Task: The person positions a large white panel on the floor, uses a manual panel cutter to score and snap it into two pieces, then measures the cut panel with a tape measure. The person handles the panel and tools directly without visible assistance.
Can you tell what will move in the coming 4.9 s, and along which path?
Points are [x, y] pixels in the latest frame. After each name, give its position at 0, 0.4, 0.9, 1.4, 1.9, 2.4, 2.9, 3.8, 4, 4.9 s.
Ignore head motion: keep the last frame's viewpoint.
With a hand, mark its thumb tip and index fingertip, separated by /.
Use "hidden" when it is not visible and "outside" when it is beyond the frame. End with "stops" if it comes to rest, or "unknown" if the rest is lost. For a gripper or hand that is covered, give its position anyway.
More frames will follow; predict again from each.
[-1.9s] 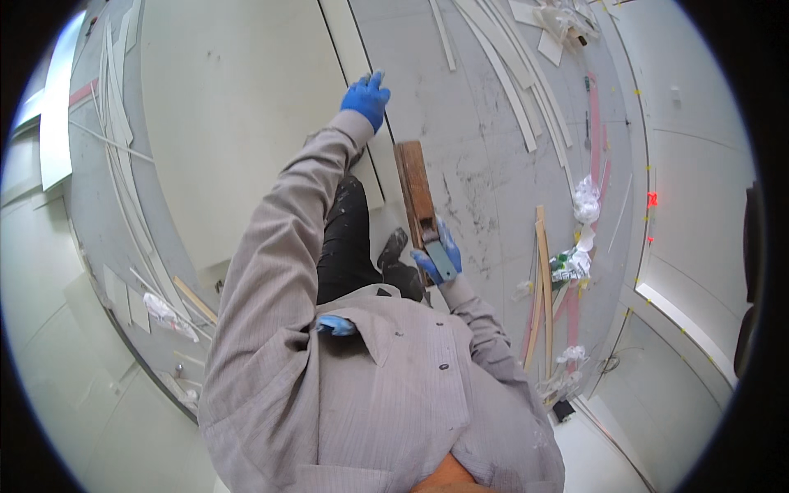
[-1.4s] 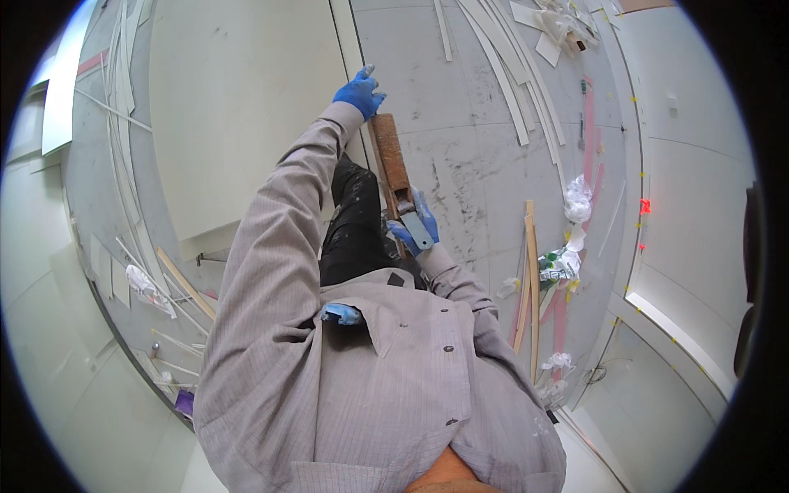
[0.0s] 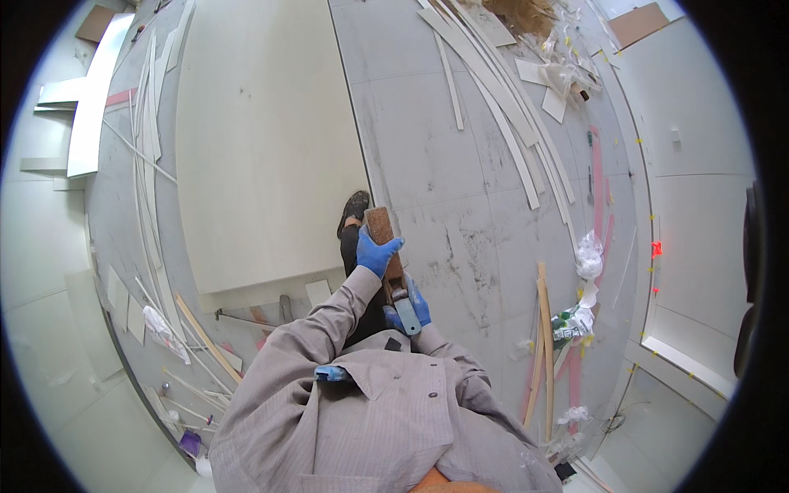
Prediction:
wooden hand plane: [390, 265] [378, 210] [364, 145] [354, 79] [334, 9] outside outside outside outside outside
left hand: [401, 240]/[378, 222] [388, 180]/[369, 171] [374, 118]/[356, 116] [362, 57]/[347, 58] outside/[330, 1] outside outside outside outside outside
right hand: [386, 310]/[405, 274] [372, 255]/[393, 221] [358, 185]/[378, 156] [346, 106]/[365, 87] [327, 22]/[345, 13] outside outside outside outside outside

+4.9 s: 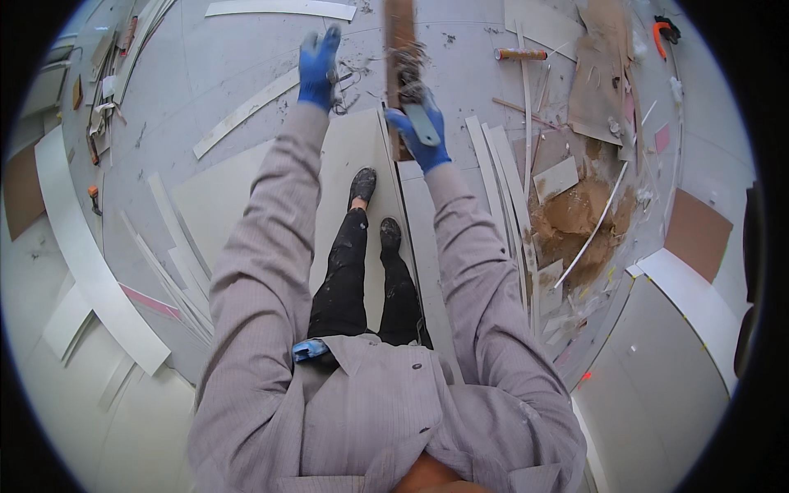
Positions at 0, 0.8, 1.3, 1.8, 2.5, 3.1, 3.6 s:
wooden hand plane: [403, 71] [462, 274] [485, 194] [495, 152] [485, 381] [460, 363] [452, 214]
large white panel: [422, 271] [428, 312] [466, 352] [466, 352] [444, 325] [444, 348] [432, 270]
left hand: [336, 38]/[326, 39] [393, 130]/[379, 102] [261, 93]/[255, 85] [459, 146]/[460, 127] [398, 271]/[424, 272] [402, 245]/[402, 241] [407, 269]/[413, 266]
right hand: [390, 113]/[409, 89] [456, 293]/[463, 291] [483, 243]/[506, 222] [463, 261]/[478, 206] [477, 389]/[478, 381] [465, 382]/[457, 368] [456, 217]/[447, 220]

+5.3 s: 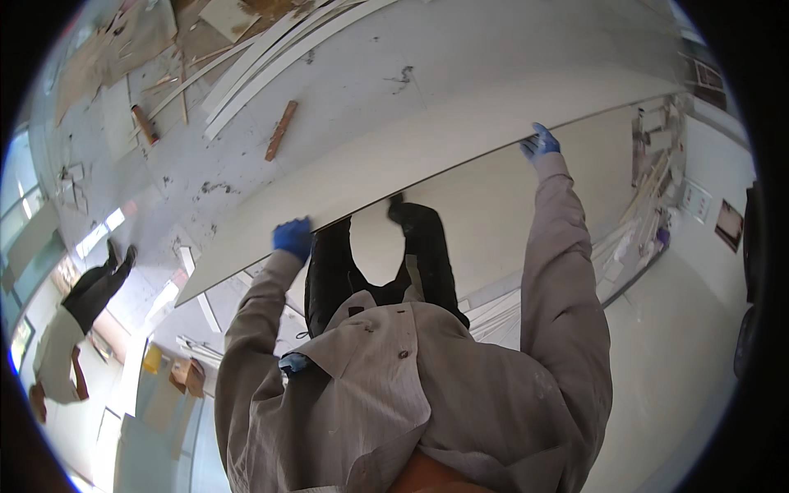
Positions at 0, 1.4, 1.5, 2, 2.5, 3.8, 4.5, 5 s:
large white panel: [425, 154] [456, 293] [466, 303] [477, 326] [504, 293] [460, 287] [367, 299] [367, 299]
left hand: [307, 231]/[307, 223] [387, 407]/[382, 402] [393, 415]/[390, 411] [404, 404]/[401, 401] [387, 396]/[387, 396] [414, 370]/[408, 369] [514, 380]/[511, 381] [441, 434]/[430, 432]
right hand: [534, 122]/[531, 128] [604, 246]/[600, 247] [603, 263]/[599, 263] [579, 304]/[579, 303] [550, 318]/[550, 318] [575, 268]/[571, 273] [501, 300]/[504, 301] [443, 453]/[432, 456]

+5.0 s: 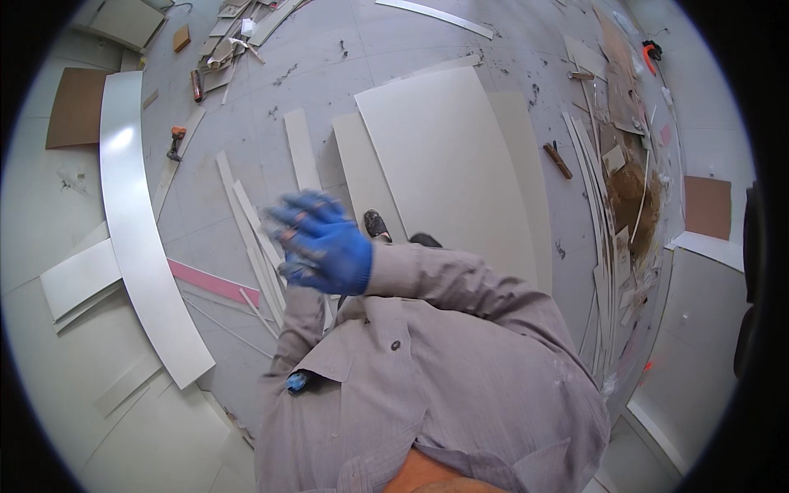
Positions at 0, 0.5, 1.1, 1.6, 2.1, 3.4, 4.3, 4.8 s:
left hand: [287, 261]/[293, 234] [250, 134]/[247, 127] outside outside outside [526, 35]/[525, 35] [574, 52]/[573, 54] [588, 58]/[583, 64]
right hand: [299, 270]/[287, 236] [508, 197]/[505, 202] [399, 91]/[399, 94] outside outside [574, 3]/[581, 14] [570, 40]/[573, 49] [574, 47]/[572, 51]

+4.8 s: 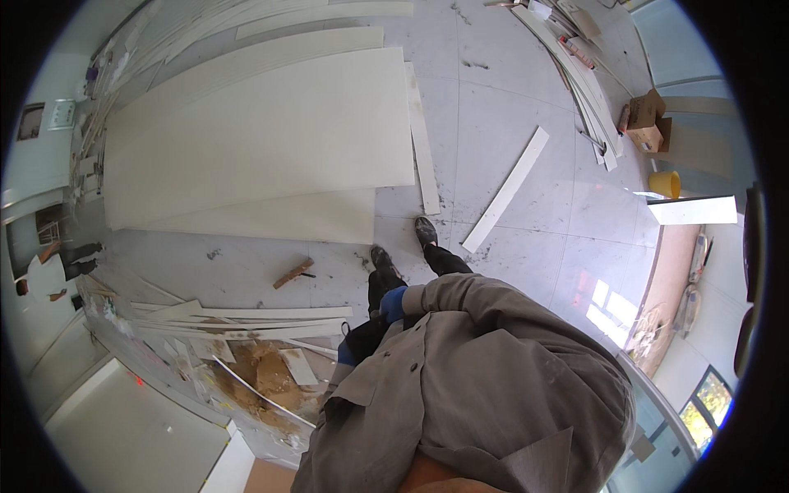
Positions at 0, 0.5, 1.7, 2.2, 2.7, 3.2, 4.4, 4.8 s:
yellow tape measure: hidden [299, 369] [386, 215] [352, 208] [410, 208] [392, 196] [416, 212] [388, 190]
left hand: [366, 334]/[360, 322] [300, 374]/[302, 366] [380, 201]/[398, 204] [344, 204]/[351, 199] [235, 202]/[237, 199] [313, 181]/[318, 179] [237, 184]/[239, 182] [244, 179]/[244, 176]
right hand: [391, 321]/[389, 318] [375, 274]/[373, 265] [390, 226]/[376, 201] [350, 218]/[350, 202] [458, 182]/[460, 184] [390, 190]/[391, 191] [438, 191]/[440, 191] [388, 178]/[392, 181]

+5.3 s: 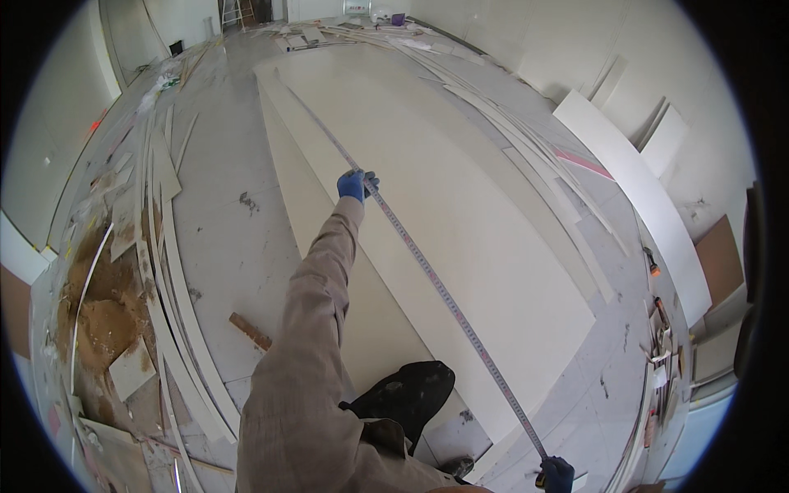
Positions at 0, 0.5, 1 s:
yellow tape measure: [545, 477] [525, 438] [511, 392]
left hand: [362, 171]/[363, 170] [370, 186]/[370, 183] [375, 194]/[372, 189]
right hand: [541, 461]/[542, 458] [527, 420]/[522, 426] [514, 377]/[509, 380]

